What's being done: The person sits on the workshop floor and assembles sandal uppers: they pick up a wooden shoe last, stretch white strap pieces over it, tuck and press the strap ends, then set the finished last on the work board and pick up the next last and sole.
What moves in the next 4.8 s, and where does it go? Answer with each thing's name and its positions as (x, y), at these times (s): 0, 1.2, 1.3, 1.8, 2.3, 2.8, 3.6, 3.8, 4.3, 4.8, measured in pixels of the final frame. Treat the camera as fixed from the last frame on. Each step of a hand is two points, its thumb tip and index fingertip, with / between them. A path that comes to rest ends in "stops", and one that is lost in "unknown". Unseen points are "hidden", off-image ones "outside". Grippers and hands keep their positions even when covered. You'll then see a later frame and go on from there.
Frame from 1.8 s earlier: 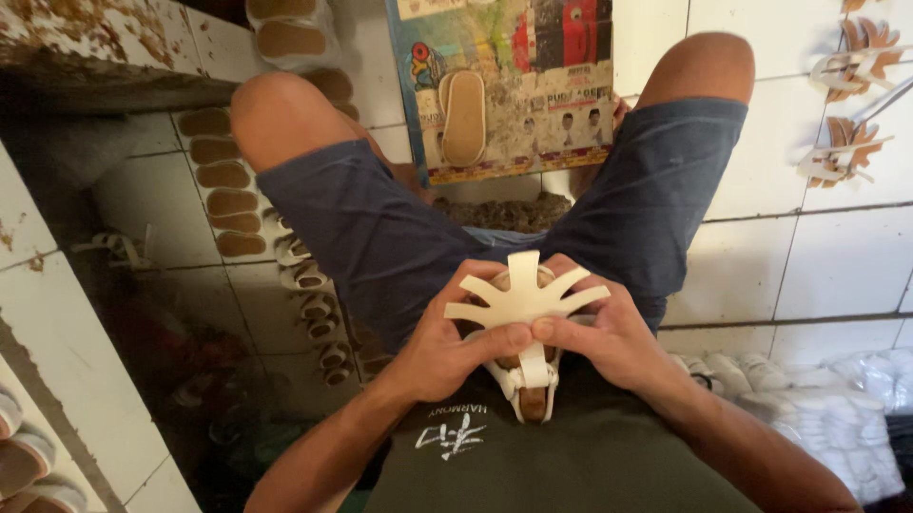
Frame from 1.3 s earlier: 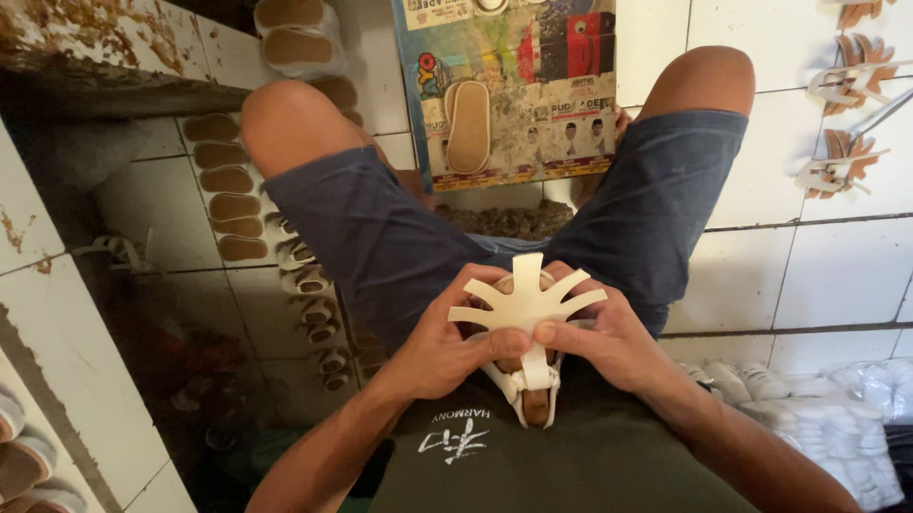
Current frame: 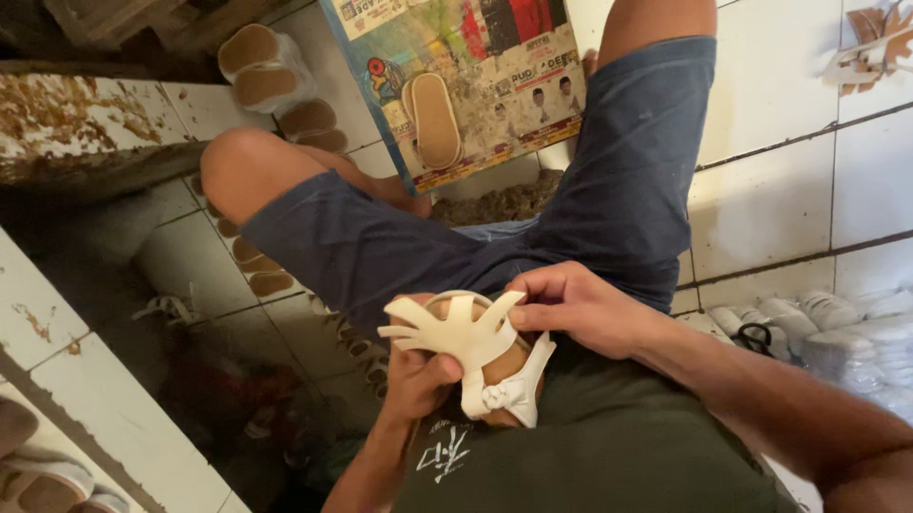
white strap sandal on wooden last: (478, 353) (567, 314) (582, 313) (542, 288) (550, 309) (580, 335) (513, 333) (519, 338) (523, 348) (517, 357)
left hand: (453, 367)/(445, 304) (536, 313)/(516, 286) (531, 307)/(525, 296) (490, 267)/(504, 266) (491, 290)/(503, 283) (532, 313)/(544, 258) (507, 315)/(496, 266) (513, 324)/(503, 279) (515, 341)/(504, 289) (513, 349)/(499, 296)
right hand: (516, 320)/(504, 322) (594, 304)/(564, 260) (606, 298)/(574, 254) (555, 272)/(533, 227) (575, 286)/(541, 248) (625, 327)/(579, 282) (526, 296)/(491, 235) (521, 255)/(528, 255) (516, 259)/(527, 274) (545, 290)/(523, 280)

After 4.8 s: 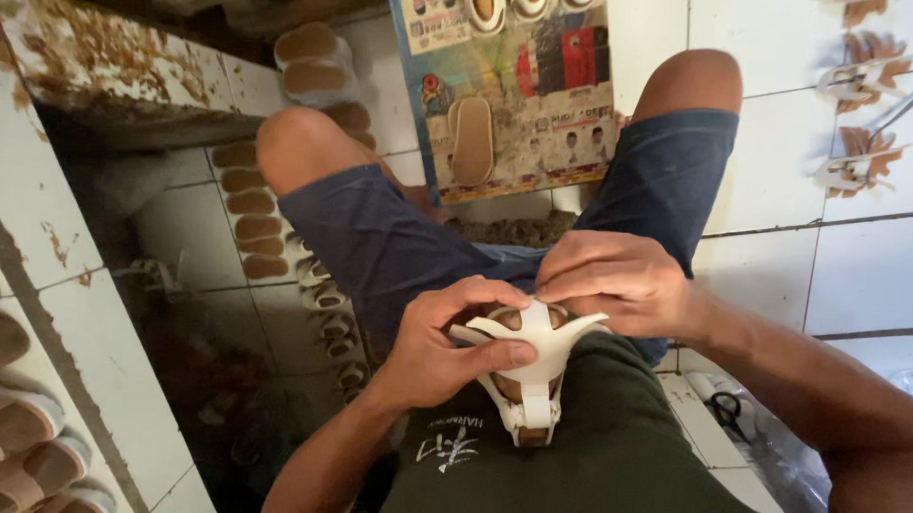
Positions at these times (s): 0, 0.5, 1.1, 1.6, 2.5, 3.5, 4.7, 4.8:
white strap sandal on wooden last: (531, 365) (541, 391) (521, 357) (498, 362) (510, 370) (530, 387) (550, 384) (554, 374)
left hand: (527, 357)/(523, 306) (538, 416)/(529, 351) (510, 357)/(501, 299) (462, 351)/(465, 301) (495, 372)/(493, 314) (522, 402)/(526, 334) (517, 346)/(593, 272) (527, 340)/(578, 256)
right hand: (567, 307)/(549, 294) (579, 384)/(564, 351) (601, 310)/(540, 285) (522, 300)/(516, 301) (534, 317)/(471, 263) (557, 342)/(514, 306) (590, 380)/(587, 233) (590, 370)/(593, 223)

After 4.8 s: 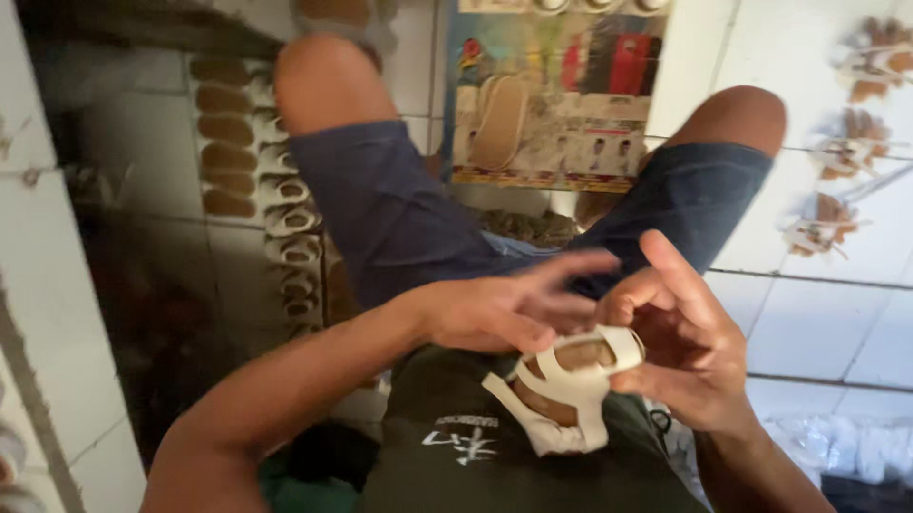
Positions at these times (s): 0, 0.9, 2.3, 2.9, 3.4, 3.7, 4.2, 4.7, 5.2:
white strap sandal on wooden last: (571, 385) (555, 404) (568, 196) (585, 190) (567, 212) (567, 216) (558, 183) (561, 191) (552, 186)
left hand: (553, 346)/(606, 268) (540, 368)/(576, 354) (568, 214)/(552, 151) (568, 176)/(569, 147) (561, 202)/(559, 169) (571, 203)/(565, 173) (554, 175)/(546, 141) (537, 217)/(538, 144) (550, 235)/(537, 152)
right hand: (611, 387)/(650, 241) (582, 434)/(641, 277) (619, 228)/(631, 190) (598, 244)/(645, 201) (602, 263)/(611, 214) (614, 248)/(612, 220) (595, 255)/(652, 193) (576, 257)/(630, 212) (580, 244)/(626, 194)

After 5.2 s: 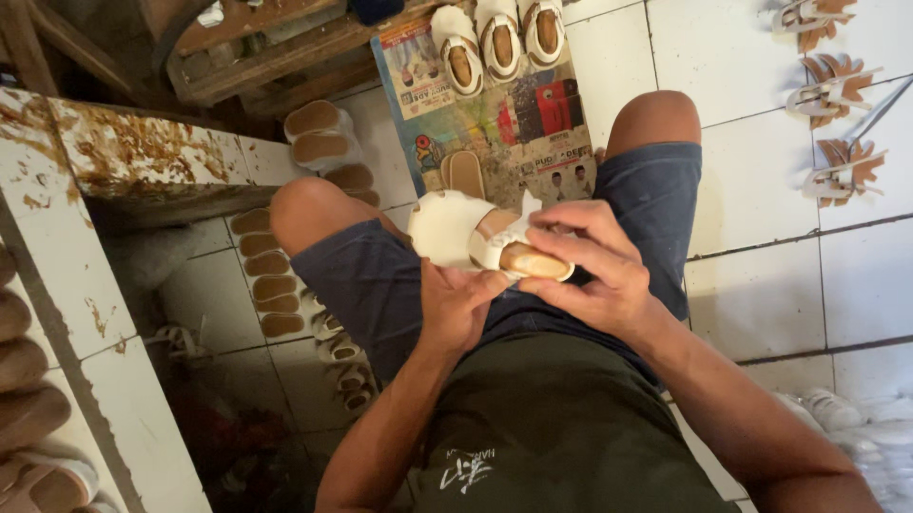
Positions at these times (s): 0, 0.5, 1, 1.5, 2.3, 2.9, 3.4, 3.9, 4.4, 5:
white strap sandal on wooden last: (488, 238) (514, 156) (387, 218) (374, 236) (386, 242) (385, 242) (406, 254) (427, 265) (432, 264) (444, 194)
left hand: (502, 277)/(474, 214) (518, 213)/(495, 197) (388, 246)/(365, 238) (385, 245)/(365, 235) (383, 244)/(371, 234) (386, 244)/(373, 236) (412, 285)/(387, 262) (421, 300)/(398, 291) (426, 302)/(403, 293) (386, 262)/(437, 241)
right hand: (527, 277)/(539, 226) (564, 198)/(555, 182) (419, 257)/(400, 219) (379, 235)/(377, 222) (379, 233)/(378, 222) (377, 231)/(385, 221) (409, 274)/(384, 191) (416, 270)/(390, 237) (405, 243)/(393, 235) (408, 157)/(409, 170)

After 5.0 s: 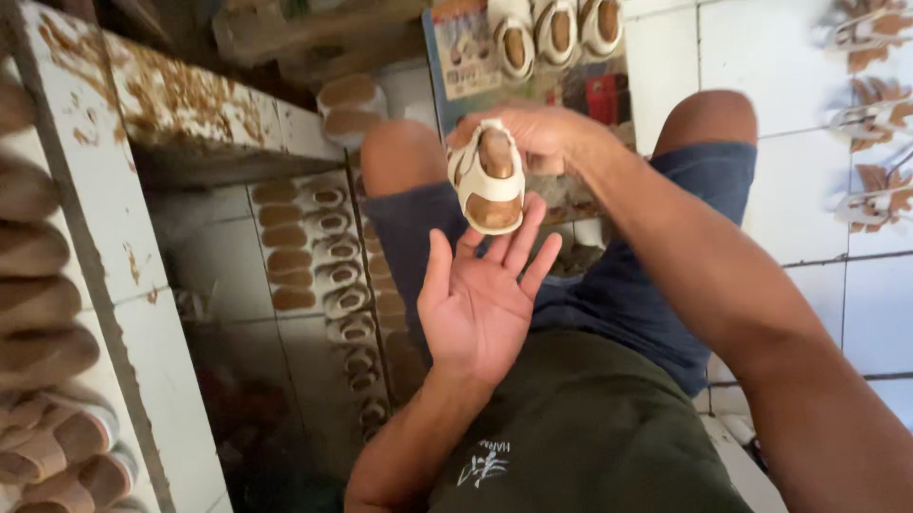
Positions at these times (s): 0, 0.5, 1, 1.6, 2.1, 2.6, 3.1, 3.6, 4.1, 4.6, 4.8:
white strap sandal on wooden last: (489, 177) (515, 185) (503, 208) (471, 214) (470, 231) (484, 234) (520, 147) (528, 164) (515, 181) (543, 265) (545, 288)
left hand: (433, 236)/(490, 218) (461, 235)/(525, 215) (456, 242)/(482, 235) (455, 246)/(431, 241) (460, 263)/(443, 252) (463, 265)/(441, 256) (521, 225)/(450, 177) (511, 221)/(483, 143) (492, 196)/(496, 152) (513, 237)/(533, 222) (520, 262)/(530, 248)
right hand: (458, 134)/(455, 148) (491, 139)/(498, 142) (490, 190)/(489, 143) (446, 199)/(431, 188) (484, 232)/(462, 223) (463, 242)/(449, 206) (542, 187)/(528, 128) (540, 204)/(533, 147) (545, 197)/(536, 140) (582, 228)/(549, 205) (572, 243)/(537, 236)

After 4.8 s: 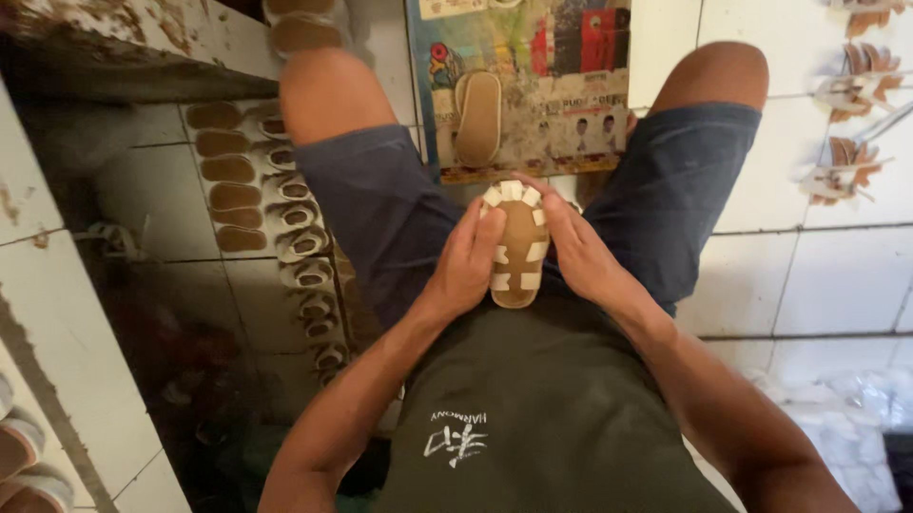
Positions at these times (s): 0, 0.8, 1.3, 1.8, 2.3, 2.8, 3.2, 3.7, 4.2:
white strap sandal on wooden last: (515, 242) (512, 263) (517, 261) (453, 122) outside outside stops
brown wooden shoe last: outside outside outside outside outside outside outside outside (194, 171)
brown wooden shoe last: outside outside outside outside outside outside outside outside (270, 137)
left hand: (492, 215)/(503, 200) (495, 242)/(508, 234) (496, 255)/(511, 227) (430, 101)/(458, 66) outside outside (113, 161)/(86, 155) outside (292, 232)/(229, 207)
right hand: (549, 197)/(512, 186) (516, 240)/(498, 221) (527, 250)/(512, 226) (645, 124)/(652, 103) (686, 92)/(687, 87) (613, 83)/(626, 83) (492, 138)/(493, 107) (512, 128)/(512, 105) (467, 134)/(427, 123)

